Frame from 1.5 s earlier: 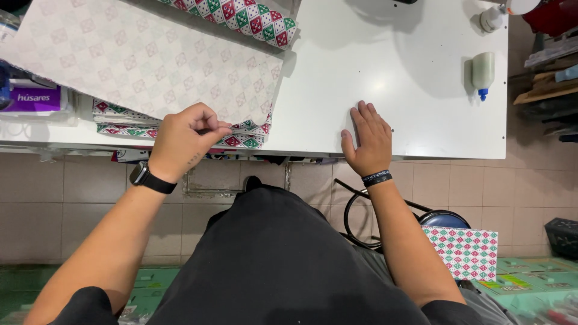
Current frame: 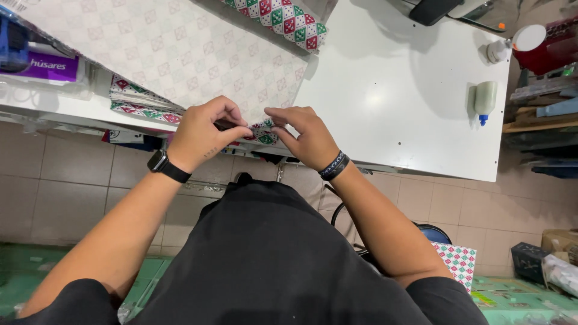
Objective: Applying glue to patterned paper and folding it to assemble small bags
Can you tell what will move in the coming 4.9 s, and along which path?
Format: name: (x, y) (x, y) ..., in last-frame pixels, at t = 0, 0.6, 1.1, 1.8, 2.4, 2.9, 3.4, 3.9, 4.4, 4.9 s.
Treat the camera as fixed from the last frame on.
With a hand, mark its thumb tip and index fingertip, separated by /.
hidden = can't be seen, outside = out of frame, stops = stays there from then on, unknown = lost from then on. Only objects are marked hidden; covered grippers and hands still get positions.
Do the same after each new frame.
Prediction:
small diamond-patterned paper sheet: hidden (265, 132) (267, 127) (264, 45) (296, 118) (306, 125) (314, 121) (371, 101) (405, 85) (410, 80)
rolled diamond-patterned paper: (275, 16) (275, 16) (275, 16) (291, 8) (284, 60) (288, 74) (286, 66) outside outside outside
large diamond-patterned paper sheet: (181, 50) (189, 56) (191, 50) (237, 70) (140, 10) (220, 65) stops
left hand: (249, 131)/(239, 120) (252, 145)/(255, 151) (251, 129)/(256, 141) (246, 113)/(253, 131) (215, 115)/(230, 119) outside (266, 87)/(286, 43) (205, 35)/outside (262, 31)/outside (392, 87)/(389, 78)
right hand: (273, 128)/(266, 109) (269, 131)/(273, 121) (270, 128)/(275, 106) (368, 81)/(378, 84) (411, 162)/(413, 165) (399, 190)/(394, 187) (397, 196)/(390, 188) (435, 191)/(432, 183) (436, 182)/(433, 177) (444, 168)/(441, 167)

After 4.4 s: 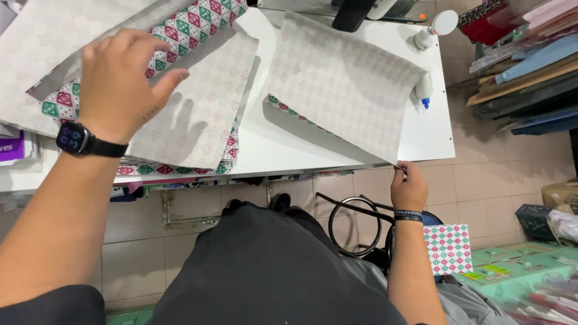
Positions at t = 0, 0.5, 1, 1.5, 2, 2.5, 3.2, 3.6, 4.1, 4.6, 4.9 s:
small diamond-patterned paper sheet: (343, 88) (345, 83) (340, 101) (339, 84) (328, 85) stops
glue bottle with blue nozzle: (424, 89) (424, 89) (424, 89) (426, 79) (420, 35) (414, 26) (417, 36) (420, 53) (424, 80) (427, 110) (429, 124)
left hand: (186, 74)/(169, 47) (319, 96)/(316, 88) (392, 85)/(389, 73) (407, 99)/(397, 69) (393, 96)/(386, 65) (391, 95)/(385, 59) (395, 93)/(385, 56) (396, 101)/(386, 60) (388, 109)/(382, 61) (389, 107)/(384, 60) (386, 108)/(383, 66)
right hand: (402, 170)/(398, 165) (405, 155)/(402, 154) (410, 151)/(410, 140) (417, 83)/(430, 79) (415, 29)/(413, 30) (403, 28)/(405, 27) (405, 37)/(407, 37) (407, 53)/(409, 55) (413, 79)/(411, 82) (415, 110)/(415, 111) (416, 124)/(416, 126)

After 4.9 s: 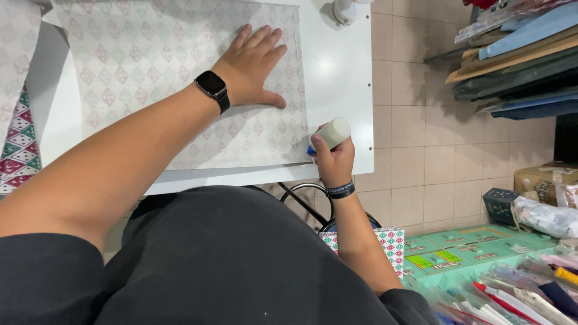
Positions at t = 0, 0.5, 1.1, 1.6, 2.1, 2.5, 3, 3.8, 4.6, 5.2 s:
small diamond-patterned paper sheet: (188, 79) (188, 79) (189, 91) (202, 87) (181, 94) stops
glue bottle with blue nozzle: (331, 135) (354, 134) (331, 132) (183, 137) (145, 147) (117, 154) (141, 156) (214, 158) (297, 157) (367, 148)
left hand: (284, 109)/(284, 49) (256, 130)/(253, 123) (155, 169)/(172, 134) (157, 150)/(179, 127) (117, 159)/(133, 132) (126, 151)/(140, 131) (122, 157)/(136, 130) (102, 161)/(123, 129) (96, 164)/(119, 130) (95, 166)/(118, 132)
right hand: (315, 135)/(319, 134) (361, 127)/(342, 128) (340, 128)/(321, 119) (174, 133)/(178, 126) (125, 153)/(140, 136) (96, 164)/(111, 148) (117, 164)/(134, 150) (186, 163)/(205, 152) (272, 156)/(289, 148) (350, 141)/(361, 142)

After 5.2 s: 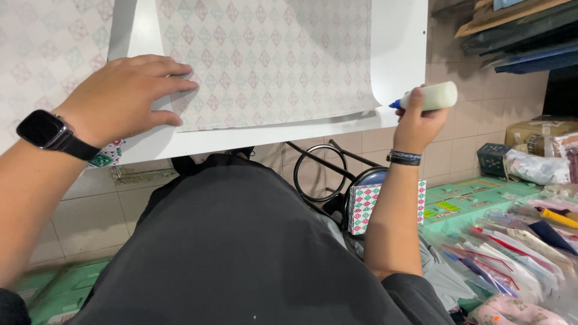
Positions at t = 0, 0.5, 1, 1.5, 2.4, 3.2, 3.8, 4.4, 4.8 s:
small diamond-patterned paper sheet: (266, 45) (266, 45) (253, 66) (260, 71) (315, 45) (313, 46) (311, 48) (309, 44) (309, 43)
glue bottle with blue nozzle: (429, 97) (399, 74) (417, 82) stops
left hand: (176, 123)/(194, 87) (186, 136)/(197, 101) (175, 164)/(183, 155) (184, 149)/(192, 112) (286, 68)/(292, 65) (301, 120)/(300, 101) (294, 127)/(294, 112) (300, 126)/(301, 118) (295, 123)/(308, 121)
right hand: (418, 89)/(423, 90) (399, 55)/(421, 62) (271, 130)/(269, 75) (283, 121)/(275, 82) (304, 59)/(296, 59) (304, 88)/(316, 97) (306, 91)/(316, 92) (307, 84)/(312, 83) (305, 85)/(312, 80)

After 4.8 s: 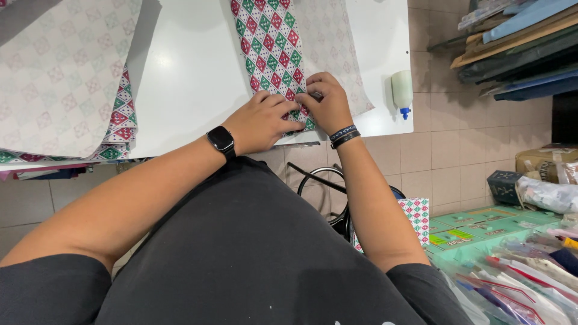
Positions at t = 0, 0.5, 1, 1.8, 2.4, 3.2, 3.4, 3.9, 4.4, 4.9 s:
small diamond-patterned paper sheet: (298, 56) (301, 54) (301, 53) (304, 50) (310, 59) (309, 67) (307, 66) (291, 66) (284, 67) (284, 64)
left hand: (287, 128)/(300, 126) (288, 134)/(310, 125) (261, 172)/(275, 136) (252, 104)/(252, 75) (244, 33)/(257, 22) outside (270, 20)/outside (301, 122)/(296, 88) (302, 136)/(296, 89) (299, 137)/(293, 90)
right hand: (297, 95)/(303, 91) (301, 95)/(306, 86) (300, 93)/(306, 85) (299, 92)/(309, 72) (298, 94)/(309, 58) (299, 102)/(313, 65) (300, 100)/(310, 67) (358, 144)/(350, 149) (355, 123)/(352, 126) (345, 121)/(342, 125)

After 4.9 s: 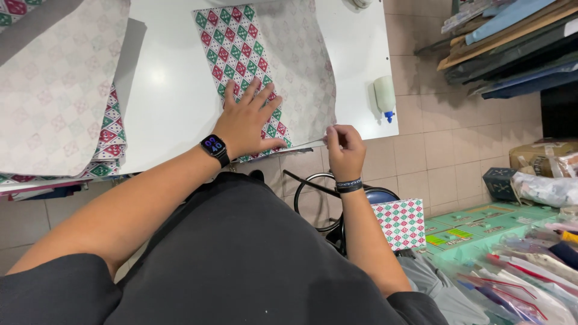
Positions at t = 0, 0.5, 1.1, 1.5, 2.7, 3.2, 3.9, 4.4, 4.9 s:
small diamond-patterned paper sheet: (269, 77) (253, 76) (247, 72) (246, 75) (248, 72) (249, 75) (248, 74) (224, 82) (226, 80)
left hand: (287, 145)/(279, 100) (275, 139)/(264, 105) (268, 137)/(271, 123) (267, 140)/(272, 142) (279, 134)/(281, 146) (275, 135)/(288, 150) (258, 137)/(277, 148) (217, 109)/(213, 96) (231, 123)/(217, 86)
right hand: (331, 128)/(329, 131) (288, 144)/(289, 144) (280, 146)/(283, 146) (281, 149)/(279, 143) (308, 124)/(293, 106) (297, 58)/(283, 42) (285, 25)/outside (251, 140)/(250, 109) (249, 130)/(265, 87)

